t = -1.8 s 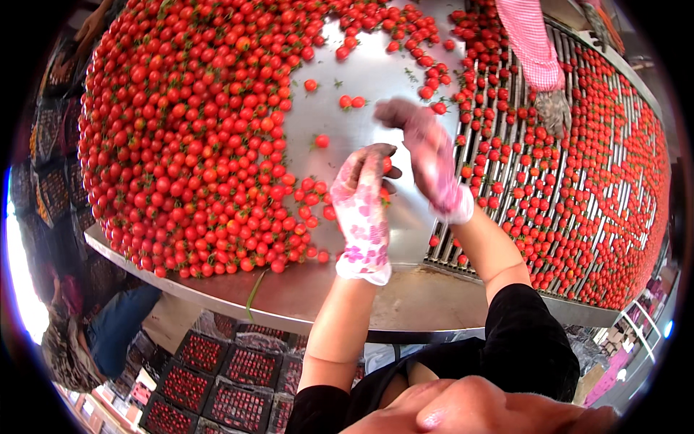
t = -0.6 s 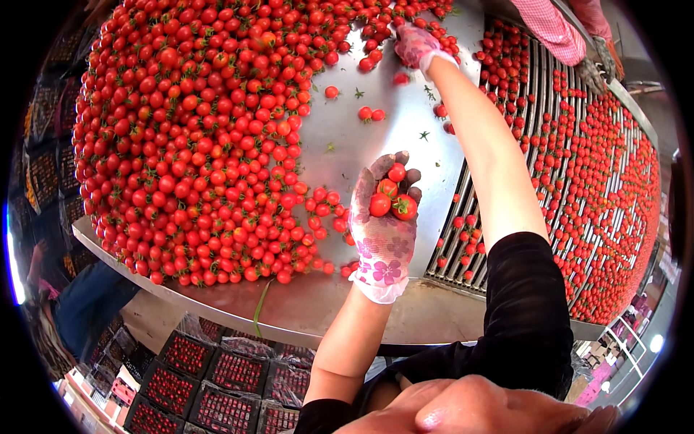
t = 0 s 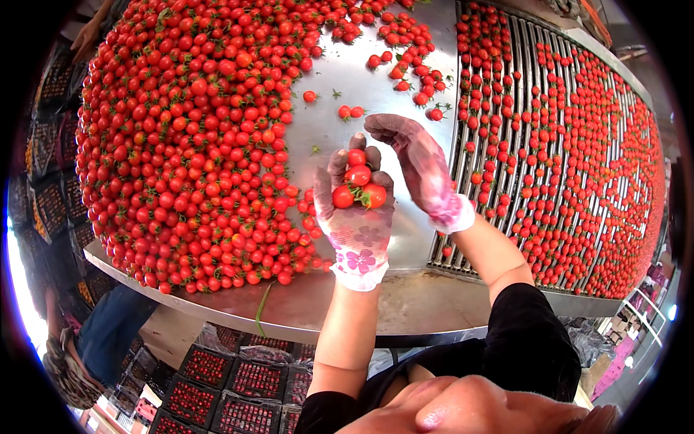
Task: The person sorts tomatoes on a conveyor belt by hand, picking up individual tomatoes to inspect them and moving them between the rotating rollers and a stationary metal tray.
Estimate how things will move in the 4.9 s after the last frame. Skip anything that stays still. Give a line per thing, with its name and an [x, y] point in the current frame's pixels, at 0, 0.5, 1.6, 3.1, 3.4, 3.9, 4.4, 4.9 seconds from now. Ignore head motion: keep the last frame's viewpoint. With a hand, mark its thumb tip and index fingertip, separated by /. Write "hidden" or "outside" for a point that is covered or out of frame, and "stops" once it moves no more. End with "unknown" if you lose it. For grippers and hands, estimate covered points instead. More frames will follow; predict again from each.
handful of cherry tomatoes: [358, 184] [356, 193] [347, 190] [398, 192] [400, 191] [392, 186] [386, 182] [386, 183]
left hand: [311, 174]/[336, 151] [307, 189]/[331, 162] [311, 176]/[333, 155] [370, 161]/[409, 156] [371, 161]/[407, 156] [365, 164]/[397, 151] [356, 165]/[385, 148] [362, 178]/[391, 155]
right hand: [395, 151]/[373, 128] [291, 107]/[289, 87] [477, 199]/[476, 180] [457, 209]/[453, 201] [464, 194]/[459, 182] [457, 189]/[457, 178] [451, 180]/[456, 170] [361, 279]/[350, 229]

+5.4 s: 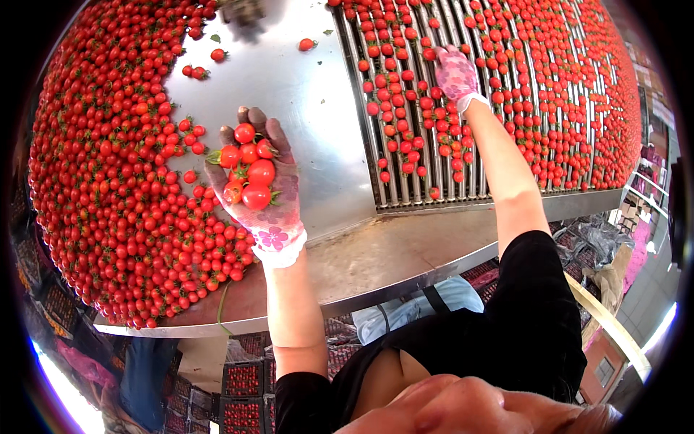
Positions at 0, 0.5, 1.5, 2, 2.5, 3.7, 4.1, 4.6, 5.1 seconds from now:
handful of cherry tomatoes: [247, 166] [279, 164] [264, 165] [257, 166] [263, 162] [263, 165] [304, 172] [455, 260] [514, 263]
left hand: [208, 162]/[221, 131] [226, 148]/[260, 114] [218, 155]/[239, 124] [217, 156]/[241, 123] [217, 156]/[244, 121] [225, 158]/[250, 125] [306, 160]/[303, 135] [465, 275]/[484, 249] [522, 328]/[537, 317]
right hand: [440, 62]/[432, 48] [370, 83]/[370, 68] [447, 171]/[440, 153] [445, 140]/[448, 131] [405, 135]/[399, 129] [414, 186]/[398, 169] [322, 159]/[296, 127] [466, 242]/[450, 216] [520, 277]/[512, 265]

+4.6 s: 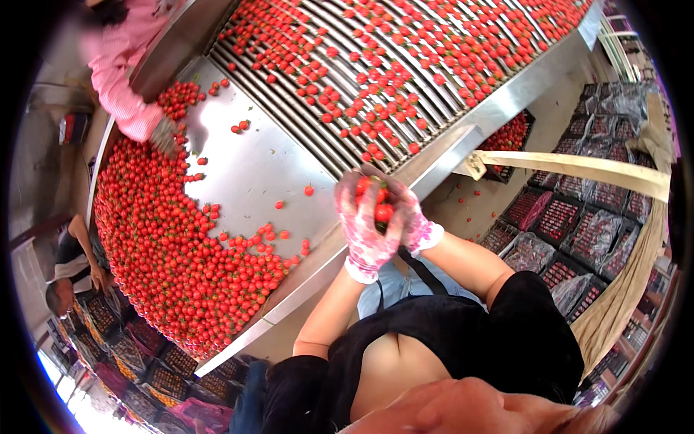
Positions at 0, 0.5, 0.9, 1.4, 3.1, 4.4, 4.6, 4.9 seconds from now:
handful of cherry tomatoes: [375, 203] [524, 173] hidden hidden hidden hidden hidden hidden
left hand: [394, 211]/[375, 181] [554, 237]/[566, 216] [362, 244]/[353, 232] [281, 276]/[262, 275] [306, 202]/[314, 183] [391, 173]/[390, 167] [336, 170]/[337, 170] [349, 170]/[342, 174]
right hand: [384, 184]/[362, 172] [539, 184]/[526, 176] [485, 192]/[481, 188] [388, 156]/[384, 144] [401, 178]/[399, 166] stops

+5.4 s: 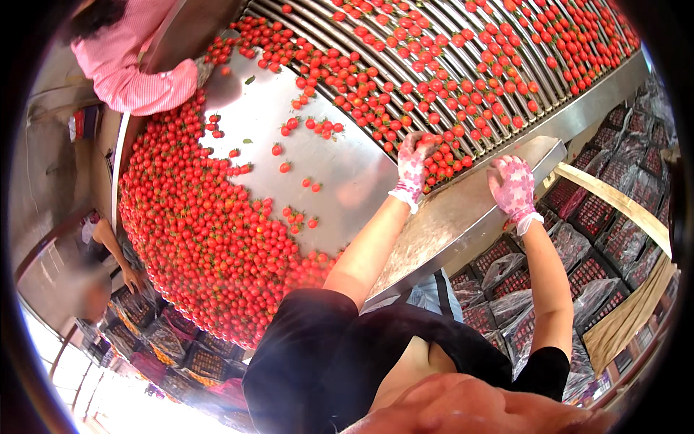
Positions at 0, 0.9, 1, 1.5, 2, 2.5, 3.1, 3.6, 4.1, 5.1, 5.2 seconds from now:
handful of red and orange tomatoes: hidden [420, 120] [428, 118] [420, 117] [421, 123] [422, 122] [430, 105] [409, 121] [440, 124] [380, 200] [380, 195]
left hand: [432, 144]/[430, 136] [353, 71]/[341, 69] [366, 71]/[353, 68] [327, 70]/[301, 69] outside outside [433, 23]/[424, 11] [362, 89]/[343, 79] [470, 69]/[455, 40] [360, 87]/[350, 71] [357, 88]/[349, 76]
right hand: [492, 171]/[493, 161] [418, 99]/[401, 93] [424, 94]/[408, 89] [424, 95]/[408, 98] [420, 104]/[406, 105] [420, 106]/[405, 103] [445, 86]/[420, 83] [407, 99]/[391, 101] [451, 134]/[417, 144] [389, 214]/[380, 216] [380, 201]/[373, 211]

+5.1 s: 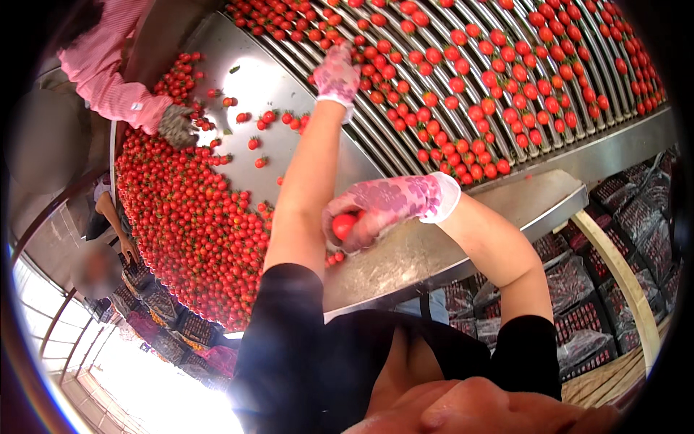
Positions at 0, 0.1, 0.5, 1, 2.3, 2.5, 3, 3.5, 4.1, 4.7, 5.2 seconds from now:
handful of red and orange tomatoes: [347, 228] [344, 224] [342, 209] [339, 205] [331, 223] [337, 189] [374, 134] [360, 136] [340, 152] [331, 161] [315, 183]
left hand: [361, 67]/[350, 47] [358, 68]/[349, 53] [365, 70]/[353, 50] [367, 79]/[353, 69] [390, 107]/[386, 86] [350, 96]/[353, 90] [387, 146]/[347, 108] [283, 63]/[278, 48] [271, 9]/[279, 9] [282, 21]/[290, 18] [304, 183]/[299, 159]
right hand: [354, 249]/[345, 247] [340, 234]/[334, 242] [323, 199]/[320, 215] [319, 205]/[314, 217] [322, 236]/[317, 241] [335, 180]/[315, 183] [399, 111]/[347, 110] [400, 108]/[348, 100] [375, 128]/[322, 124] [365, 135]/[315, 134] [332, 179]/[305, 160]

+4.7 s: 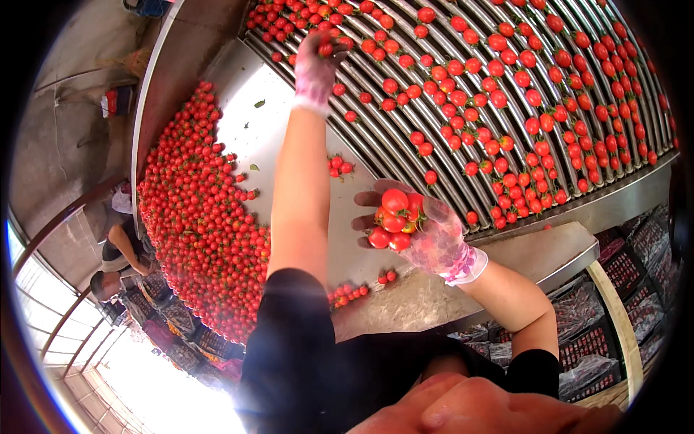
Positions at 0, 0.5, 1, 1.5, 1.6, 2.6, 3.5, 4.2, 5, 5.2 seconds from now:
handful of red and orange tomatoes: [395, 219] [371, 237] [504, 292] [566, 316] [596, 281] hidden hidden hidden hidden hidden
left hand: [321, 38]/[329, 34] [358, 236]/[350, 206] [484, 371]/[500, 362] [512, 388]/[536, 385] [488, 365]/[508, 363] [310, 287]/[300, 276] [261, 182]/[262, 171] [317, 249]/[289, 236] [323, 193]/[299, 185] [296, 184]/[274, 183]
right hand: [438, 196]/[373, 182] [396, 241]/[359, 210] [510, 343]/[496, 330] [582, 326]/[584, 307] [611, 300]/[610, 272] [488, 224]/[498, 203] [488, 252]/[493, 245] [490, 256]/[492, 251] [494, 259]/[494, 251] [490, 224]/[488, 211]

